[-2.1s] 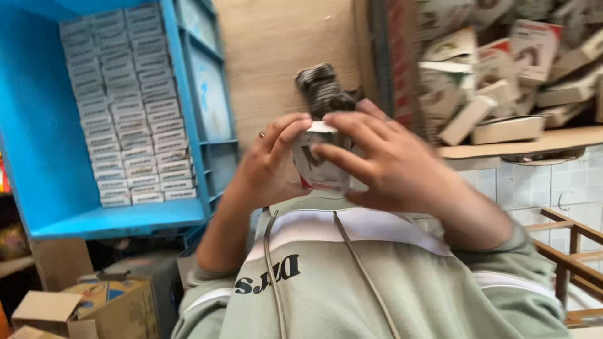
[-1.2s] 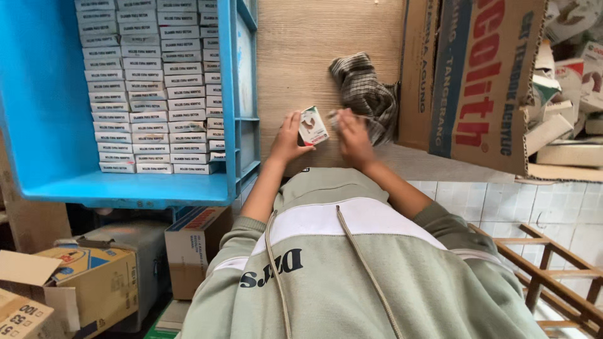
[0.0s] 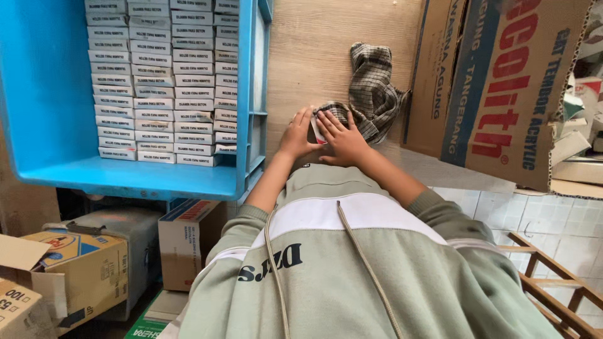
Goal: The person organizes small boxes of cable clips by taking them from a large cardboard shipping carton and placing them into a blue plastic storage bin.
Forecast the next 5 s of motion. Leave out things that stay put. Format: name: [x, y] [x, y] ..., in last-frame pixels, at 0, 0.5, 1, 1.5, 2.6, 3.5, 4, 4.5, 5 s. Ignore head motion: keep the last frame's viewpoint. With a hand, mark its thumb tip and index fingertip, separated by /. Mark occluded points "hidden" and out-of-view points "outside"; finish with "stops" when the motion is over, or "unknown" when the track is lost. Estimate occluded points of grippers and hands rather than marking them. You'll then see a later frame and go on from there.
right hand: [315, 164]/[309, 119] [315, 163]/[305, 132] [328, 164]/[310, 142] [329, 156]/[312, 133] [307, 143]/[301, 110] [307, 149]/[301, 119] [319, 159]/[311, 131] [322, 153]/[314, 124] [318, 152]/[312, 122]

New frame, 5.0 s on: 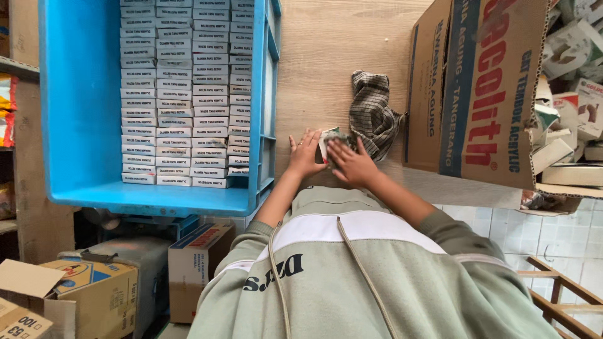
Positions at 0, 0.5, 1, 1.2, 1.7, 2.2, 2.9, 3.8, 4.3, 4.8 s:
small white cable clip box: [329, 145] [330, 146] [329, 146] [328, 147] [327, 147] [329, 147] [332, 143] [336, 142] [338, 141] [341, 138]
left hand: [332, 169]/[326, 126] [334, 171]/[326, 127] [330, 170]/[326, 125] [336, 170]/[325, 127] [335, 171]/[326, 127] [336, 171]/[327, 126] [332, 171]/[328, 124] [344, 167]/[346, 122] [350, 169]/[346, 121] [352, 168]/[346, 118]
right hand: [325, 173]/[318, 145] [335, 169]/[324, 146] [317, 166]/[310, 140] [326, 165]/[323, 137] [322, 165]/[320, 136] [324, 166]/[324, 136] [314, 184]/[310, 153] [327, 172]/[323, 145] [330, 164]/[327, 136] [329, 163]/[327, 131]

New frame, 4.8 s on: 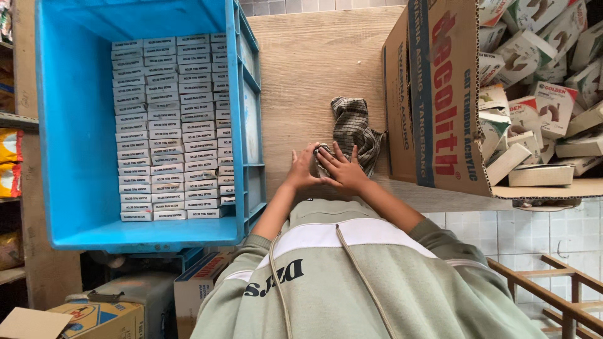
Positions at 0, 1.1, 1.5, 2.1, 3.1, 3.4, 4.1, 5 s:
small white cable clip box: [322, 158] [321, 157] [321, 156] [323, 162] [314, 168] [316, 164] stops
left hand: [336, 185]/[325, 139] [329, 183]/[325, 139] [327, 184]/[325, 138] [332, 184]/[330, 137] [314, 193]/[312, 148] [322, 185]/[313, 144] stops
right hand: [313, 183]/[309, 153] [317, 196]/[308, 171] [316, 194]/[308, 169] [330, 179]/[312, 162] [313, 196]/[301, 166] [313, 191]/[306, 161] [312, 188]/[303, 161] [314, 186]/[315, 169]

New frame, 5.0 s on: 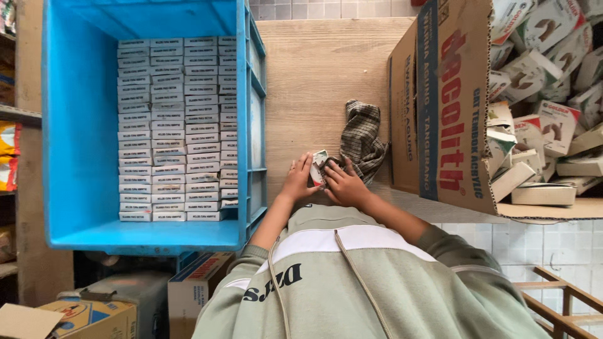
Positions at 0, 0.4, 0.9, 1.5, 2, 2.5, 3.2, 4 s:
right hand: [317, 193]/[318, 176] [313, 197]/[311, 168] [315, 203]/[316, 166] [312, 192]/[313, 156] [311, 193]/[315, 158] [311, 196]/[312, 159] [321, 194]/[321, 161] [323, 202]/[311, 178]

